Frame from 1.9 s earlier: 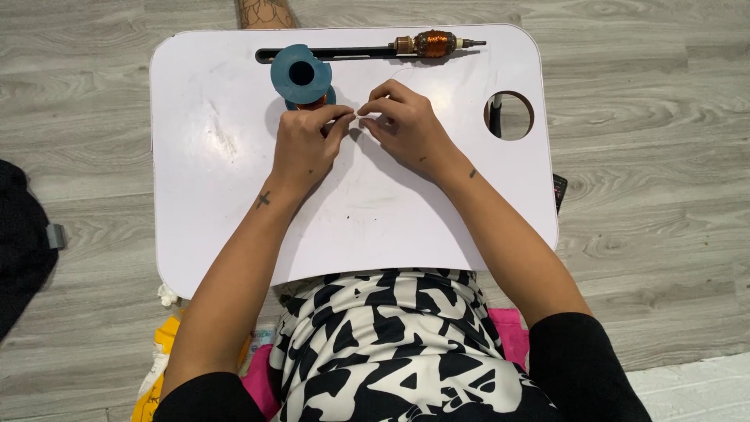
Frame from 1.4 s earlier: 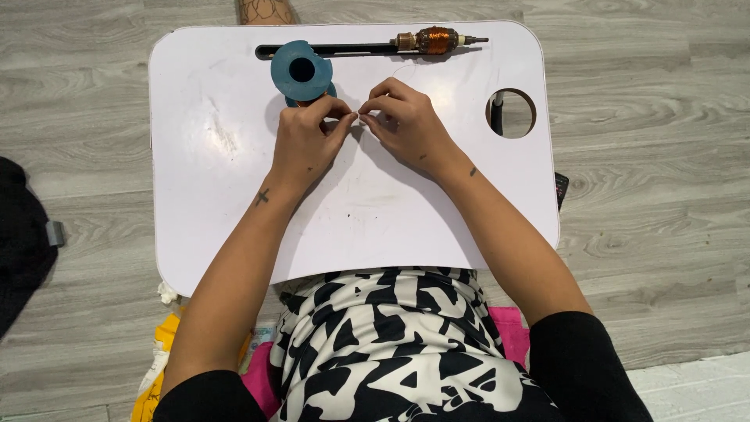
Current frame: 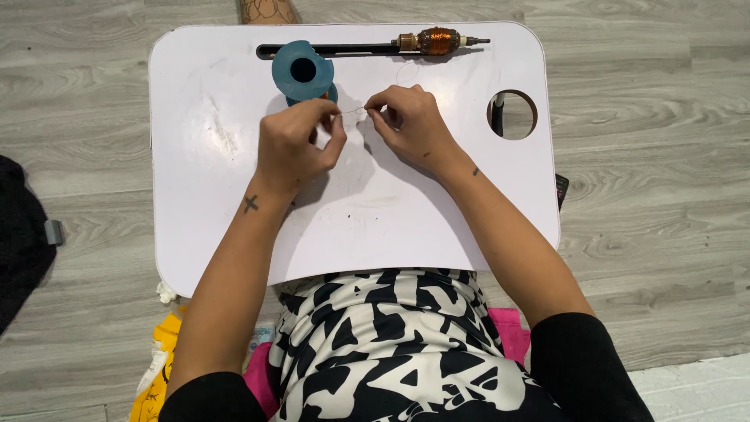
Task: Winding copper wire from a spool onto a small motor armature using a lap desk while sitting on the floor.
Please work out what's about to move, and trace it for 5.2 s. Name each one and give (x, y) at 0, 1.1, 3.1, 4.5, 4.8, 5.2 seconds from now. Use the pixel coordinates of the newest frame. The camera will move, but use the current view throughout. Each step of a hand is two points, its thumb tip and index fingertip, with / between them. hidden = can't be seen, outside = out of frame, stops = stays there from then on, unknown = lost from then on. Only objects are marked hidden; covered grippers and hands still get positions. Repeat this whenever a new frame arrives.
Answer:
blue spool of copper wire: (306, 79) (358, 9) hidden (337, 33) (297, 80) (284, 91)
thin copper wire strand: (353, 110) (414, 37) outside (386, 70) (352, 92) (346, 112)
left hand: (339, 111)/(338, 113) (396, 41)/(371, 3) unknown
right hand: (372, 112)/(366, 104) (430, 49)/(433, 35) (460, 30)/(457, 23) (407, 68)/(407, 60) (378, 99)/(377, 93) (376, 117)/(371, 111)

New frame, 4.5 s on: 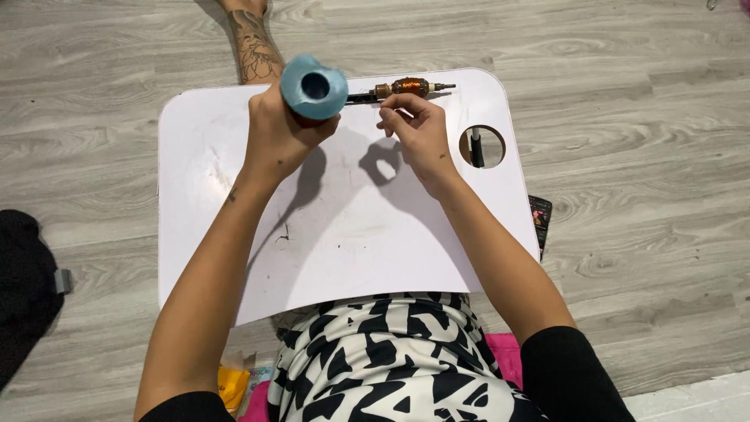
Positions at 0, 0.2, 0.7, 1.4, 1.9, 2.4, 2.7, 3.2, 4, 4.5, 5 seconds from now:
blue spool of copper wire: (313, 95) (283, 132) (274, 140) (263, 138) (263, 138) (263, 138) (263, 138) (263, 138) (251, 137) (244, 134) (243, 133)
thin copper wire strand: (363, 117) (335, 137) (331, 154) (335, 157) (342, 151) (343, 153) (340, 153) (341, 153) (336, 157) (334, 159) (323, 163)
left hand: (335, 114)/(315, 93) (307, 147)/(283, 144) (302, 157)/(279, 136) (315, 162)/(312, 128) (328, 154)/(328, 155) (331, 153)/(332, 151) (332, 156)/(331, 151) (332, 155)/(332, 154) (324, 158)/(323, 157) (317, 159)/(317, 157) (320, 163)/(317, 160)
right hand: (381, 115)/(381, 108) (358, 141)/(357, 137) (359, 157)/(353, 151) (358, 161)/(354, 157) (360, 155)/(354, 149) (358, 156)/(352, 150) (352, 157)/(346, 150) (354, 152)/(349, 147) (357, 159)/(347, 154) (355, 161)/(347, 156) (333, 162)/(325, 159)

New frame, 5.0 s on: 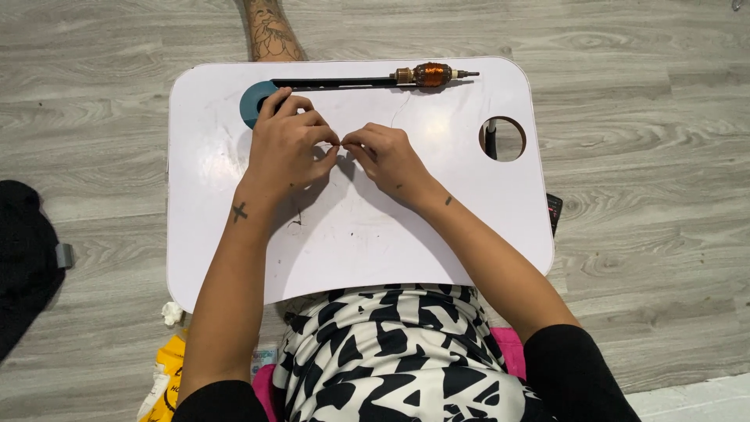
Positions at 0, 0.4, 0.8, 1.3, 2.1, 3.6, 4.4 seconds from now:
thin copper wire strand: (341, 144) (348, 141) (343, 143) (345, 142) (346, 140) (349, 136) (353, 134)
left hand: (336, 145)/(334, 141) (334, 143)/(333, 139) (335, 144)/(335, 140) (336, 144)/(335, 140) (340, 139)/(340, 141) (343, 136)/(341, 137) (348, 134)/(346, 137)
right hand: (352, 144)/(344, 140) (361, 138)/(357, 136) (351, 145)/(347, 141) (356, 142)/(352, 135) (352, 140)/(350, 135) (354, 137)/(354, 131) (361, 133)/(359, 128)

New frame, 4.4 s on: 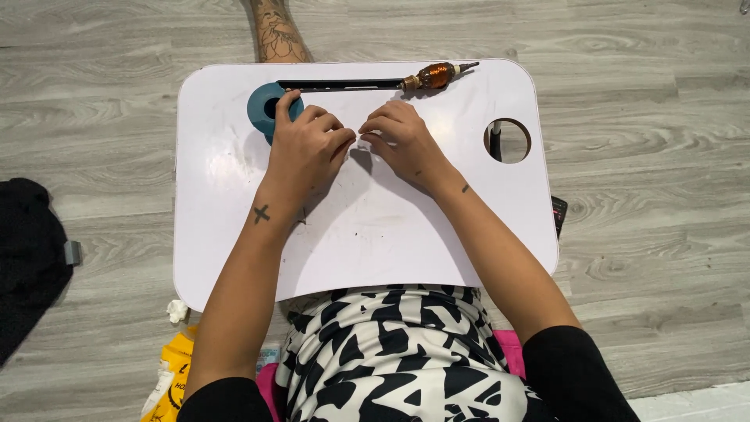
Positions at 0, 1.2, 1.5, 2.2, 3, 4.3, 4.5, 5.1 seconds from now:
copper-wound motor armature: (434, 76) (434, 76) (434, 76) (402, 84) (410, 74) (415, 109) (423, 106) (426, 139)
thin copper wire strand: (357, 135) (357, 137) (364, 134) (369, 132) (373, 123) stops
left hand: (352, 135)/(351, 138) (353, 136)/(352, 138) (353, 133)/(352, 137) (349, 140)/(352, 138) (344, 143)/(349, 142) (348, 134)/(349, 136) (342, 133)/(348, 130) (343, 124)/(346, 124)
right hand: (365, 134)/(363, 129) (360, 134)/(360, 133) (370, 125)/(370, 125) (411, 96)/(388, 65) (411, 81)/(398, 59) (415, 94)/(403, 96) (412, 120)/(418, 98) (411, 152)/(407, 139)

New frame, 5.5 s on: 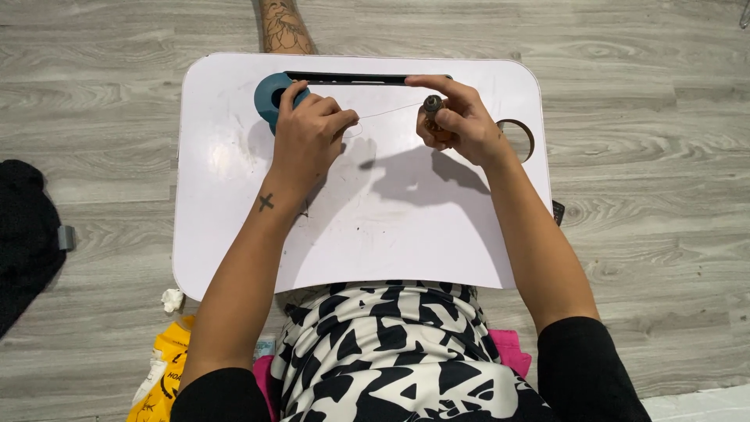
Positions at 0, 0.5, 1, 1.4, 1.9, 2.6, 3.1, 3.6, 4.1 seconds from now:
copper-wound motor armature: (439, 123) (424, 102) (419, 111) (418, 120) (398, 145) (385, 163) (379, 174) stops
thin copper wire strand: (382, 113) (378, 110) (368, 117) (357, 125) (344, 148) (343, 156) hidden hidden hidden
left hand: (351, 119)/(354, 120) (349, 131)/(357, 116) (344, 128)/(344, 123) (327, 126)/(320, 112) (329, 156)/(321, 136) (352, 163)/(333, 161) (335, 169)/(338, 165) (332, 196)/(324, 181) (344, 201)/(334, 179)
right hand: (435, 116)/(408, 88) (415, 102)/(405, 101) (412, 111)/(394, 113) (412, 128)/(395, 127) (391, 152)/(372, 148) (380, 156)/(361, 157) (369, 178)/(355, 184) (385, 178)/(357, 177) (383, 187)/(355, 179)

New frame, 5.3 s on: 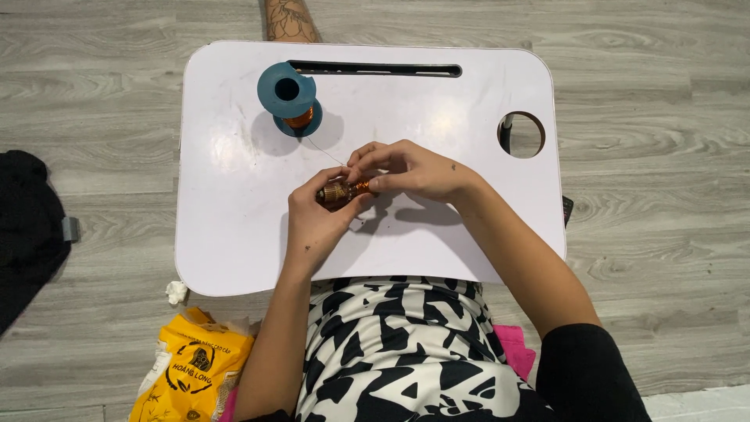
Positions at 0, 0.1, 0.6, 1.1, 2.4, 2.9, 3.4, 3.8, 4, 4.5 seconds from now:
copper-wound motor armature: (355, 188) (347, 183) (319, 187) (339, 218) (367, 218) (384, 228) (391, 230) (397, 222) (398, 205) (420, 170)
thin copper wire strand: (330, 156) (335, 158) (353, 141) (354, 144) (333, 178) (392, 171) (400, 155) (387, 145) (377, 139) (377, 139)
left hand: (372, 196)/(353, 170) (367, 188)/(347, 165) (332, 195)/(310, 174) (350, 232)/(337, 203) (377, 233)/(370, 215) (392, 247)/(387, 208) (393, 246)/(393, 219) (400, 241)/(395, 214) (407, 220)/(396, 193) (433, 176)/(414, 153)
right hand: (368, 187)/(348, 180) (367, 176)/(357, 179) (382, 143)/(383, 154) (379, 138)/(379, 163) (366, 217)/(356, 210) (392, 154)/(382, 156) (405, 139)/(398, 133) (411, 140)/(387, 89) (414, 209)/(402, 172) (426, 179)/(412, 156)

